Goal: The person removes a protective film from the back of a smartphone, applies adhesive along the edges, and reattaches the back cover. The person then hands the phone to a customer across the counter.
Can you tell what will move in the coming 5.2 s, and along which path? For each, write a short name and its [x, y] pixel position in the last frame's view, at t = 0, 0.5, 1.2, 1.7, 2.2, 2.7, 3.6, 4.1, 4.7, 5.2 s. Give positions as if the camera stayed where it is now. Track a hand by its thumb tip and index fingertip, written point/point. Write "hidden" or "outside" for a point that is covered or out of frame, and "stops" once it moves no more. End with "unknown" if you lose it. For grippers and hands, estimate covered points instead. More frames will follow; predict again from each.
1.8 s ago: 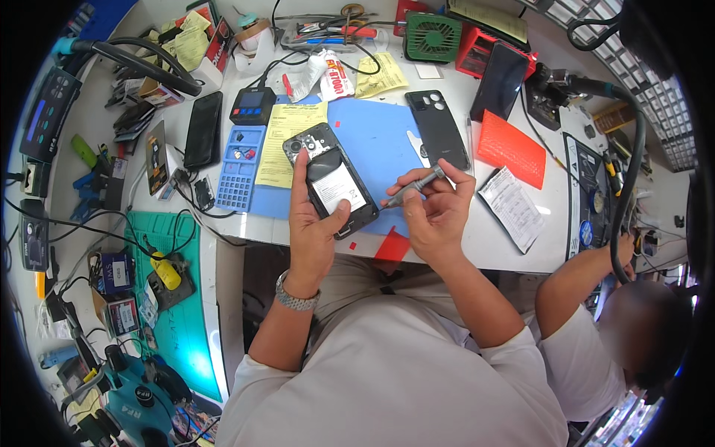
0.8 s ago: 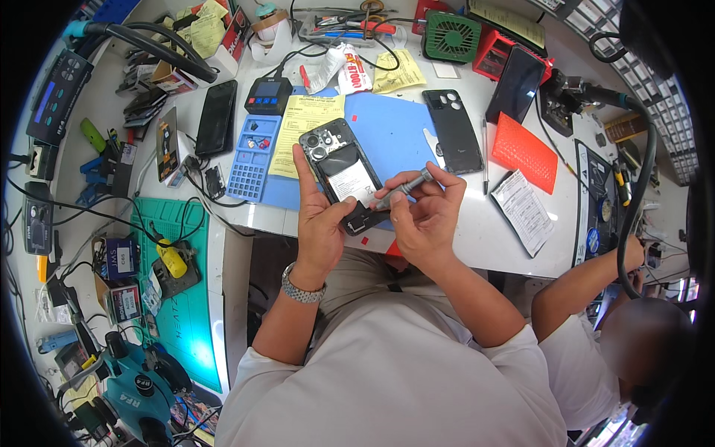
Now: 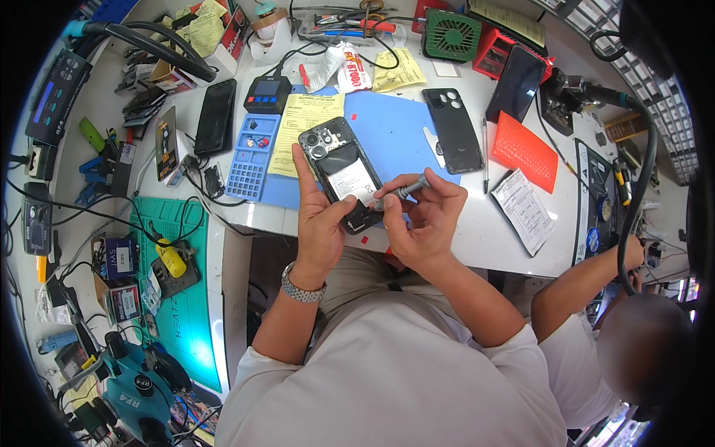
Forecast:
gray precision screwdriver: [401, 192] [397, 202] [418, 178] [419, 183] [412, 196] [409, 192] [397, 211] [404, 209] [401, 200] [399, 202]
left hand: [353, 201]/[301, 145] [353, 200]/[298, 147] [365, 208]/[364, 194] [370, 207]/[368, 201] [370, 207]/[367, 200] [371, 230]/[367, 178] [368, 237]/[366, 174] stops
right hand: [386, 203]/[423, 171] [381, 213]/[405, 181] [410, 183]/[445, 158] [410, 191]/[447, 166] [397, 205]/[435, 178] [396, 203]/[433, 177] [385, 221]/[413, 199] [392, 217]/[421, 192] [394, 208]/[424, 184] [393, 208]/[418, 185]

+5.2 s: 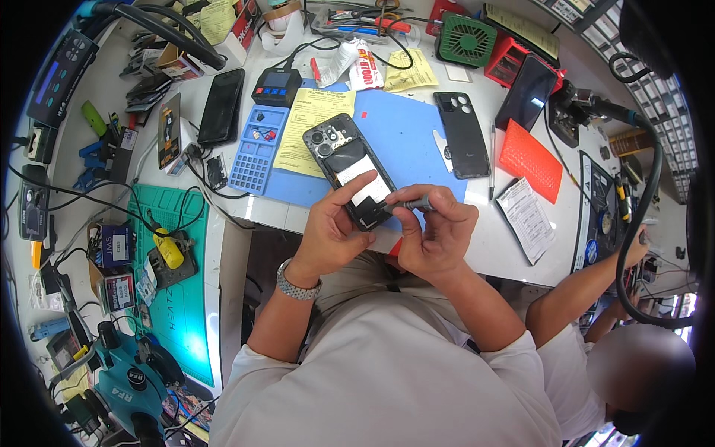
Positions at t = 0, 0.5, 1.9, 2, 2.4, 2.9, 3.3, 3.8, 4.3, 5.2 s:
gray precision screwdriver: [407, 205] [404, 208] [391, 212] [388, 209] [389, 217] [391, 206] [389, 216] [378, 217] [386, 207] [397, 216]
left hand: [375, 239]/[375, 175] [374, 238]/[374, 174] [374, 218]/[379, 174] [373, 219]/[379, 176] [377, 218]/[377, 176] [378, 219]/[377, 175] [376, 218]/[372, 175] [373, 218]/[373, 177] [371, 222]/[375, 178] [366, 236]/[375, 175]
right hand: [400, 210]/[429, 188] [398, 212]/[428, 192] [398, 218]/[407, 199] [401, 213]/[400, 196] [389, 222]/[391, 211] [385, 215]/[401, 198] [393, 219]/[399, 201] [381, 229]/[382, 214] [393, 217]/[391, 207] [384, 221]/[411, 197]

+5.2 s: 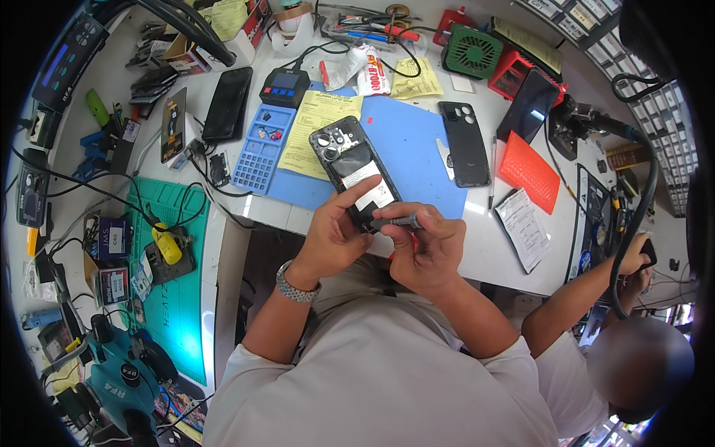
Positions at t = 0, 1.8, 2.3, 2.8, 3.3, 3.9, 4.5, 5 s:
black smartphone with white battery label: [355, 173] [367, 213] [366, 209] [365, 209] [366, 210] [356, 246] stops
gray precision screwdriver: [400, 221] [443, 155] [423, 178] [422, 185] [424, 171] hidden hidden hidden
left hand: [366, 240]/[378, 181] [375, 215]/[369, 183] [376, 207]/[378, 193] [380, 209]/[376, 185] [380, 211]/[363, 160] [368, 249]/[352, 201] [364, 250]/[347, 203] [365, 248]/[345, 197]
right hand: [386, 226]/[416, 203] [427, 155]/[469, 129] [404, 190]/[450, 158] [406, 196]/[449, 164] [409, 181]/[445, 153] [384, 234]/[384, 216] [374, 245]/[379, 224] [378, 233]/[379, 221]

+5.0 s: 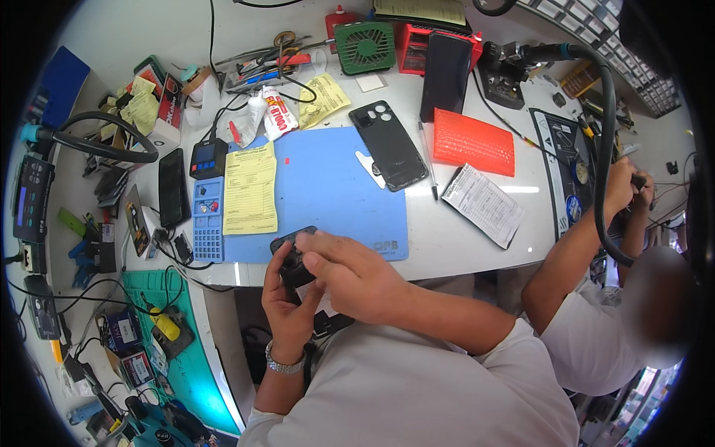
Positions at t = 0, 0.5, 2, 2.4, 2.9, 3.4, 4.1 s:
black smartphone with white battery label: [308, 285] [315, 282] [330, 286] stops
gray precision screwdriver: hidden [326, 246] [398, 177] [374, 199] [353, 206] [329, 227] [326, 230]
left hand: [322, 281]/[287, 241] [322, 278]/[269, 237] [334, 277]/[302, 233] [333, 275]/[302, 230] [334, 274]/[301, 229] [336, 277]/[305, 230] [338, 280]/[304, 232]
right hand: [319, 268]/[311, 259] [339, 249]/[323, 236] [381, 187]/[414, 151] [359, 212]/[390, 169] [340, 221]/[366, 178] [334, 235]/[333, 206] [331, 240]/[321, 224]

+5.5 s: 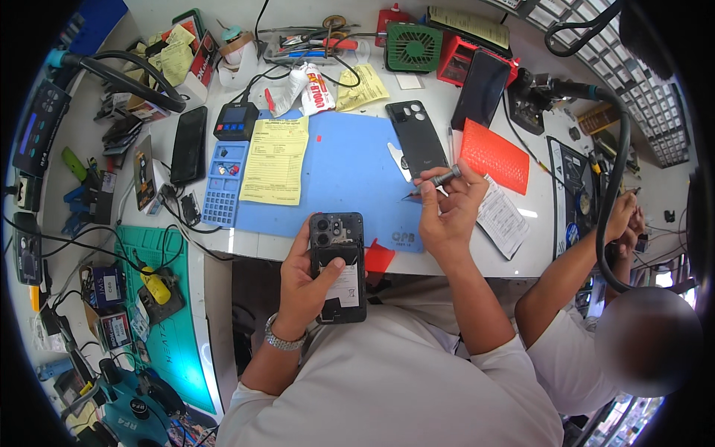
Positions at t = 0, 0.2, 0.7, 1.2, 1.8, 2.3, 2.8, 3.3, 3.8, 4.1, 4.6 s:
gray precision screwdriver: [436, 182] [428, 184] [361, 200] [349, 202] [349, 202] [349, 202] [321, 223] [321, 225] [333, 219] [323, 217] hidden
right hand: [424, 187]/[456, 161] [417, 188]/[450, 161] [352, 216]/[384, 175] [342, 217]/[367, 177] [343, 216]/[369, 177] [342, 218]/[369, 179] [338, 233]/[322, 222] [349, 217]/[333, 214] [330, 215]/[317, 200] [319, 218]/[308, 195] [317, 216]/[297, 196]

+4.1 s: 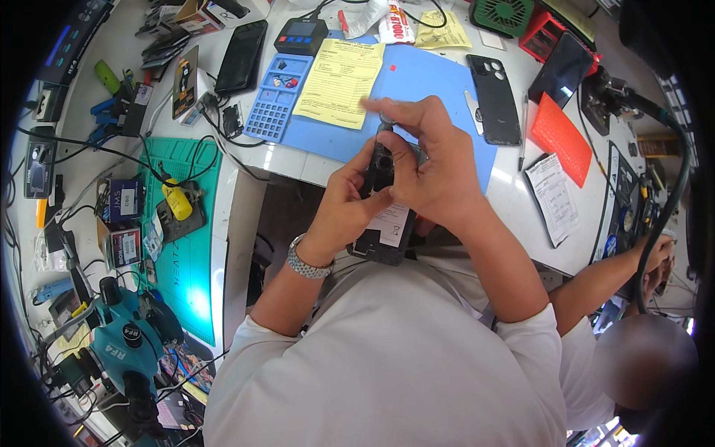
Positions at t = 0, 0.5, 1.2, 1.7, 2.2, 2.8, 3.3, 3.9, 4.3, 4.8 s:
black smartphone with white battery label: [390, 201] [383, 216] [379, 215] [370, 203] [365, 165] [402, 150] [414, 169] [417, 185] [434, 169] [448, 178]
gray precision screwdriver: [402, 139] hidden hidden [444, 80] [438, 102] stops
black phone back cover: [494, 99] [494, 99] [494, 99] [494, 99] [499, 74] [406, 145] [417, 172] [420, 189] [442, 172] [455, 182]
left hand: [395, 193]/[387, 140] [390, 198]/[380, 144] [389, 199]/[384, 148] [375, 198]/[370, 158] [356, 158]/[360, 133] [365, 120]/[399, 107] [372, 128]/[409, 126] [391, 139]/[398, 150] [422, 175]/[382, 129] [418, 179]/[395, 154]
right hand: [386, 145]/[382, 115] [383, 143]/[368, 114] [380, 158]/[368, 121] [415, 94]/[435, 69] [499, 99]/[507, 95] [433, 143]/[441, 121] [435, 130]/[446, 93] [418, 153]/[428, 141] [438, 146]/[445, 136] [493, 131]/[482, 129]

